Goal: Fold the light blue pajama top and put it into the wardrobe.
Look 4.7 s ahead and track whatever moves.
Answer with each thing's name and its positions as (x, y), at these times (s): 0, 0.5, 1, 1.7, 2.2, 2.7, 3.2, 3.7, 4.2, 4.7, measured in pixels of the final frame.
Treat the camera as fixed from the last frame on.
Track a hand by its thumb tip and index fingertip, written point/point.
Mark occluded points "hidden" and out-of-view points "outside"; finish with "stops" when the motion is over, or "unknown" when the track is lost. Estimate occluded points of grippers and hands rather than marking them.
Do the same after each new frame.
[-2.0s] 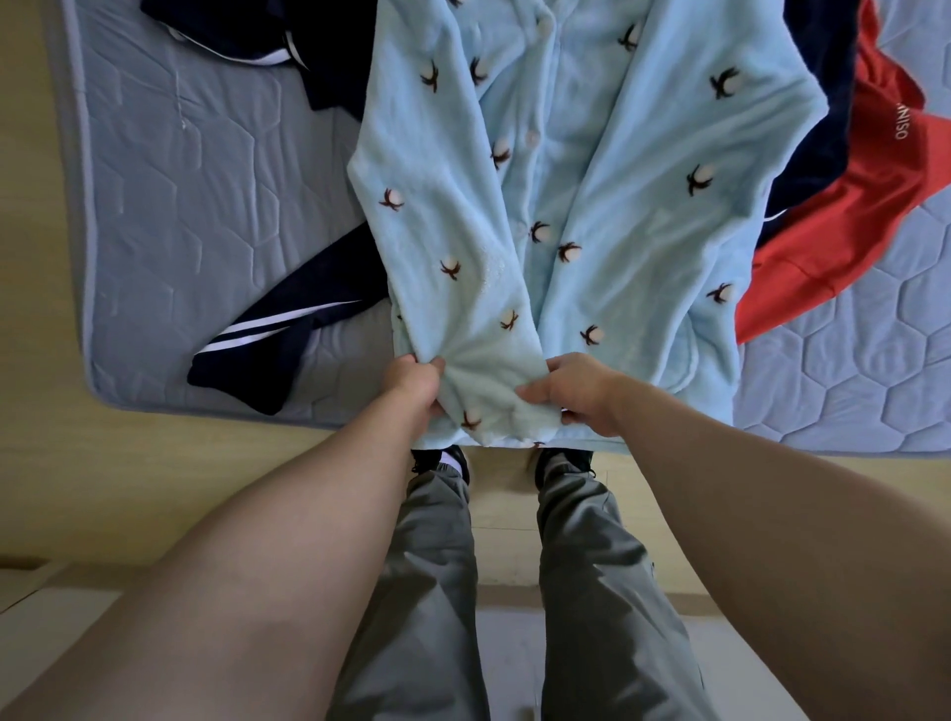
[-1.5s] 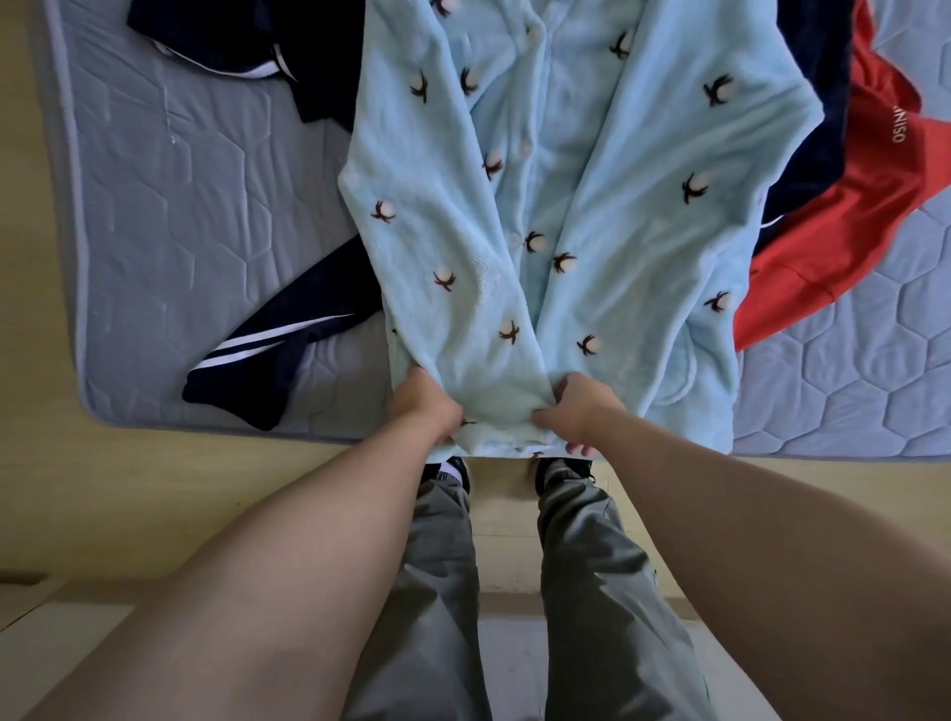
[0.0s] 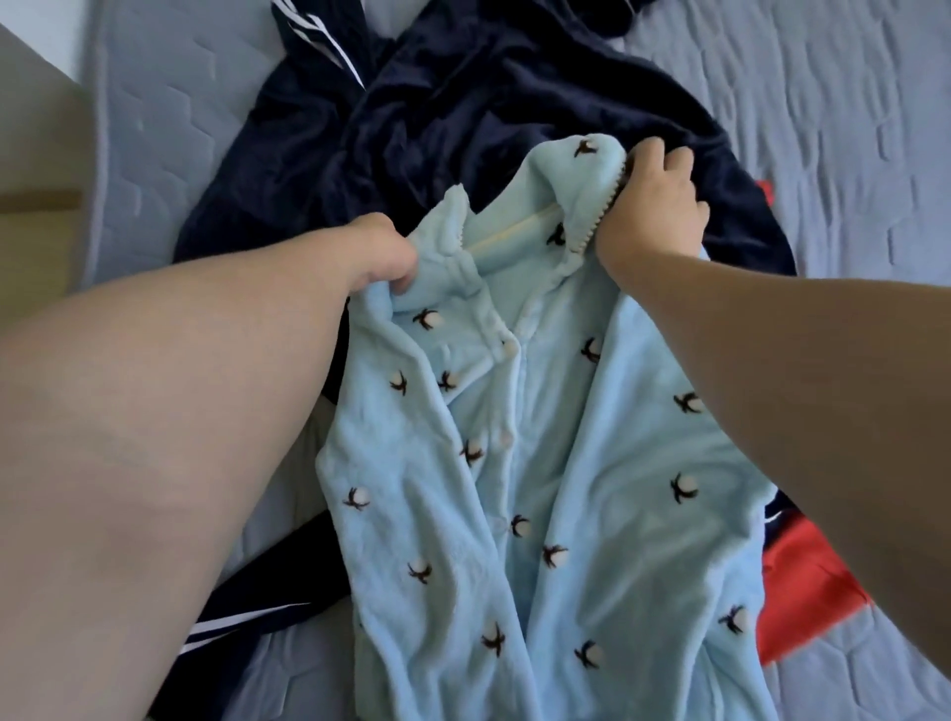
light blue pajama top: (538, 491) (535, 482) (535, 479) (536, 477) (535, 479) (535, 481) (537, 485) (542, 597) (542, 623) (544, 643)
left hand: (397, 296)/(395, 275) (435, 186)/(429, 204) (384, 171)/(402, 170) (374, 119)/(356, 108) (407, 179)/(386, 159) (401, 267)/(384, 284) (365, 243)/(365, 239) (343, 467)/(363, 446) outside outside
right hand: (628, 203)/(636, 168) (573, 157)/(575, 204) (589, 167)/(591, 142) (580, 106)/(595, 105) (572, 190)/(553, 144) (580, 217)/(612, 202) (650, 186)/(632, 162) (688, 446)/(659, 426) outside/(658, 702) outside

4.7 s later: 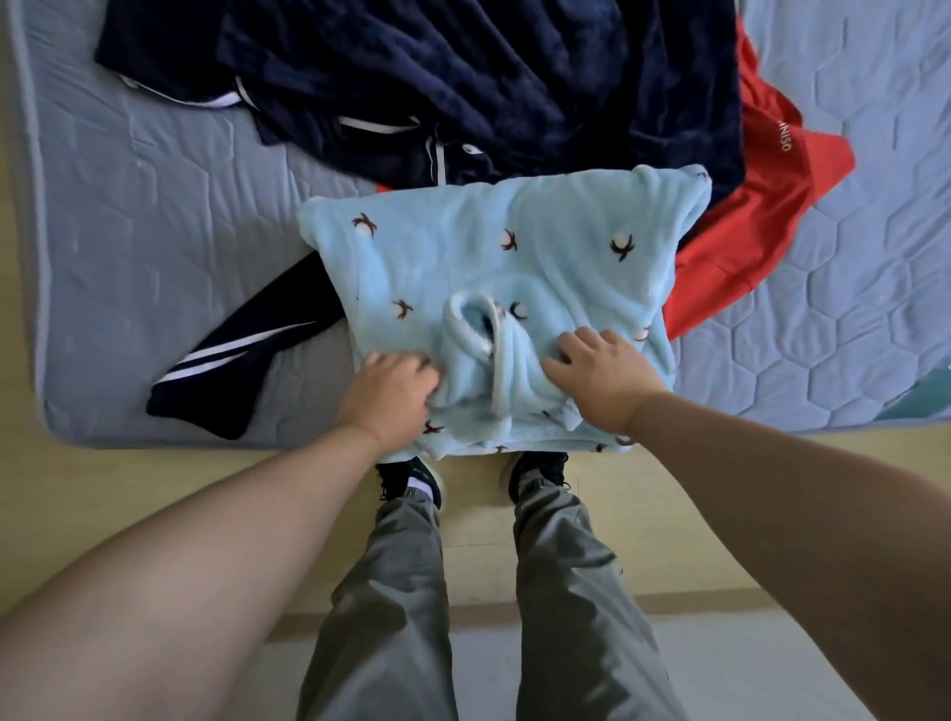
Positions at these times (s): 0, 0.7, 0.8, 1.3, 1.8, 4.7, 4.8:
light blue pajama top: (505, 305) (515, 322) (515, 320) (517, 316) (514, 286) (415, 262) (414, 271)
left hand: (418, 401)/(422, 391) (386, 259)/(392, 220) (365, 244)/(361, 204) (353, 278)/(356, 250) (336, 222)/(316, 213) (387, 371)/(397, 351) (362, 334)/(380, 319)
right hand: (595, 391)/(562, 370) (621, 212)/(634, 186) (660, 187)/(656, 184) (670, 224)/(651, 207) (692, 161)/(709, 164) (369, 306)/(388, 243) (406, 305)/(427, 266)

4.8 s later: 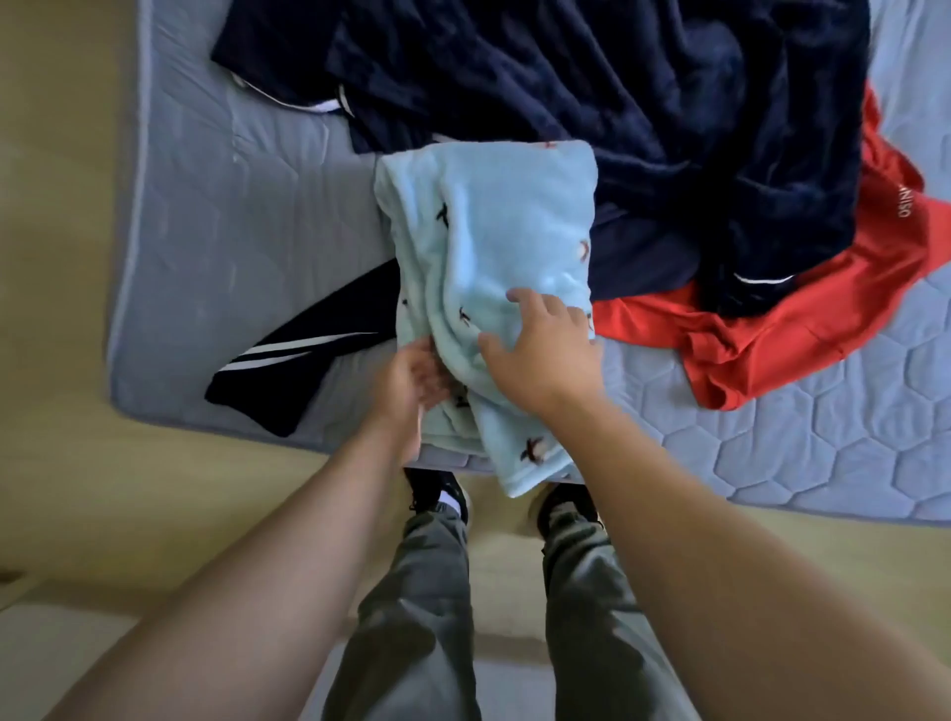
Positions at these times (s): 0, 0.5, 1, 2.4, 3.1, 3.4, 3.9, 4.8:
light blue pajama top: (495, 297) (487, 296) (488, 295) (468, 299) (376, 276) hidden hidden hidden
left hand: (432, 353)/(451, 340) (434, 244)/(437, 246) (463, 211)/(415, 212) (437, 298)/(423, 299) (296, 224)/(318, 226) unknown
right hand: (485, 333)/(509, 294) (488, 383)/(488, 360) (484, 359)/(523, 314) (514, 292)/(547, 314) (456, 230)/(473, 244) unknown

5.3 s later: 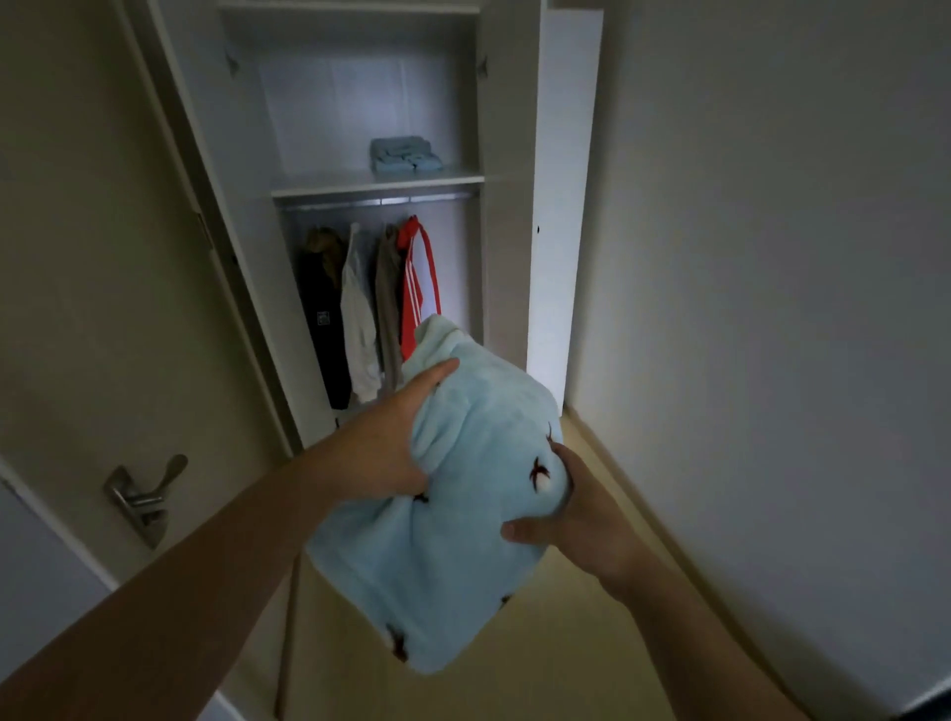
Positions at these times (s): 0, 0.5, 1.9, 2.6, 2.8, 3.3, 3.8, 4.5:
light blue pajama top: (458, 491) (399, 315) (382, 137) (404, 96) (409, 110) (413, 135) stops
left hand: (441, 492)/(450, 360) (387, 306)/(389, 250) (360, 127)/(374, 101) (392, 71)/(393, 59) (394, 92)/(396, 79) (411, 123)/(408, 125) (400, 119)/(390, 130) (399, 109)/(394, 111)
right hand: (497, 529)/(518, 450) (469, 306)/(480, 300) (417, 133)/(416, 136) (427, 104)/(431, 106) (431, 115)/(437, 122) (442, 131)/(457, 128) (418, 118)/(427, 121) (424, 115)/(430, 127)

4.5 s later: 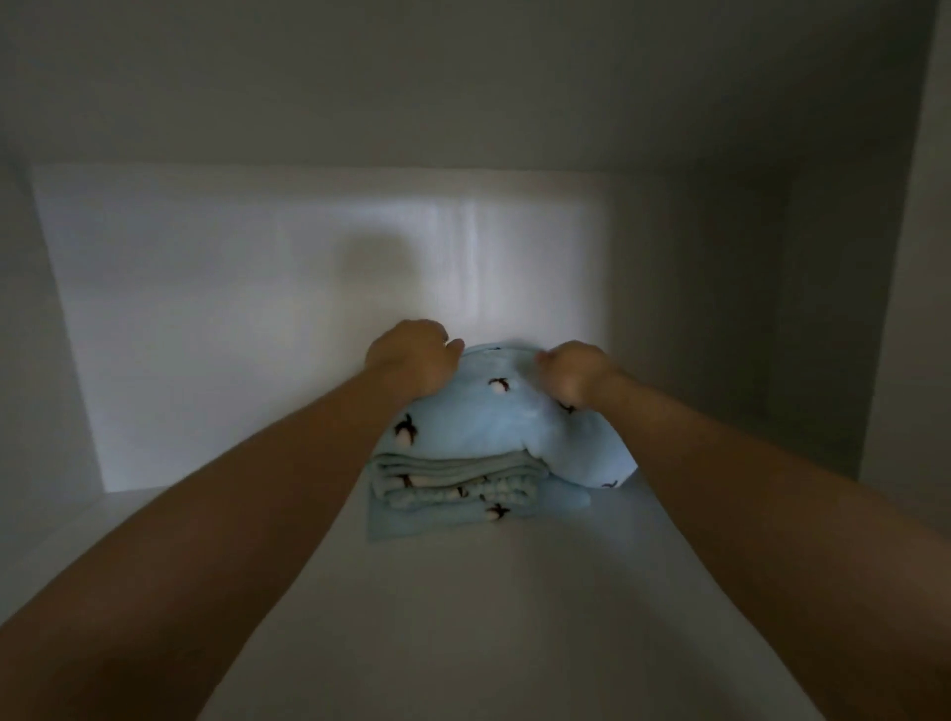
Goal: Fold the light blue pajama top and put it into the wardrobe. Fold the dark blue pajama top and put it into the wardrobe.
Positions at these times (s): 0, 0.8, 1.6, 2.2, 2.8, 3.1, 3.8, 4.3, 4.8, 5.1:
light blue pajama top: (490, 409) outside hidden hidden hidden hidden hidden hidden hidden hidden

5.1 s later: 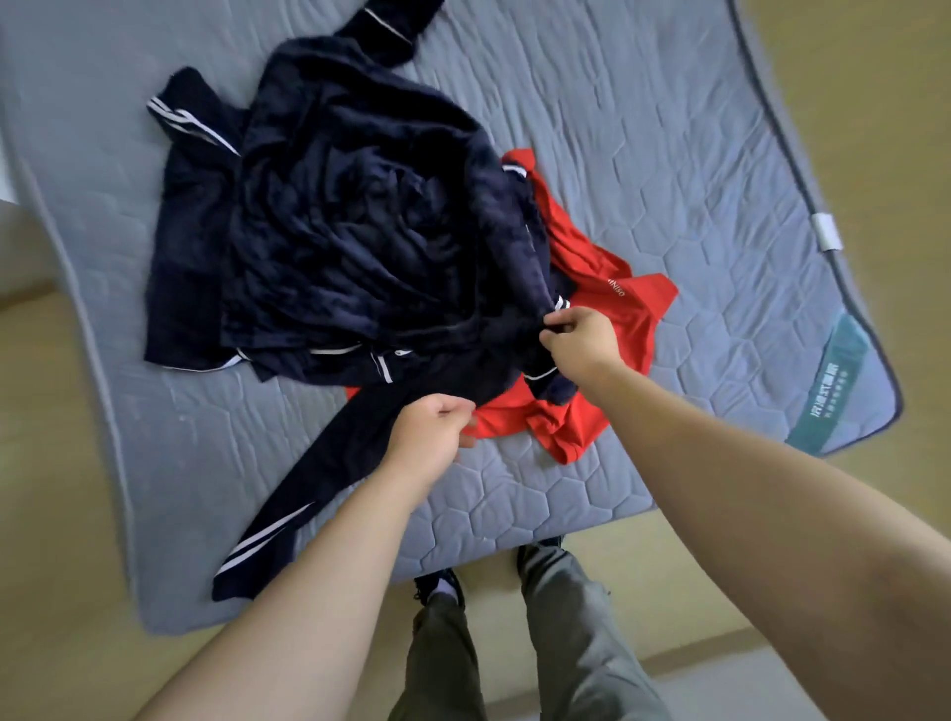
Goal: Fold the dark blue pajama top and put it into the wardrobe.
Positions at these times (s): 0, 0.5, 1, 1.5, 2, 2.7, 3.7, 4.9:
dark blue velvet pajama top: (379, 216) (213, 282) (60, 462) outside outside outside outside (75, 456)
left hand: (463, 408)/(476, 408) (203, 454)/(257, 475) outside unknown
right hand: (543, 335)/(543, 320) (246, 514)/(207, 498) outside outside unknown

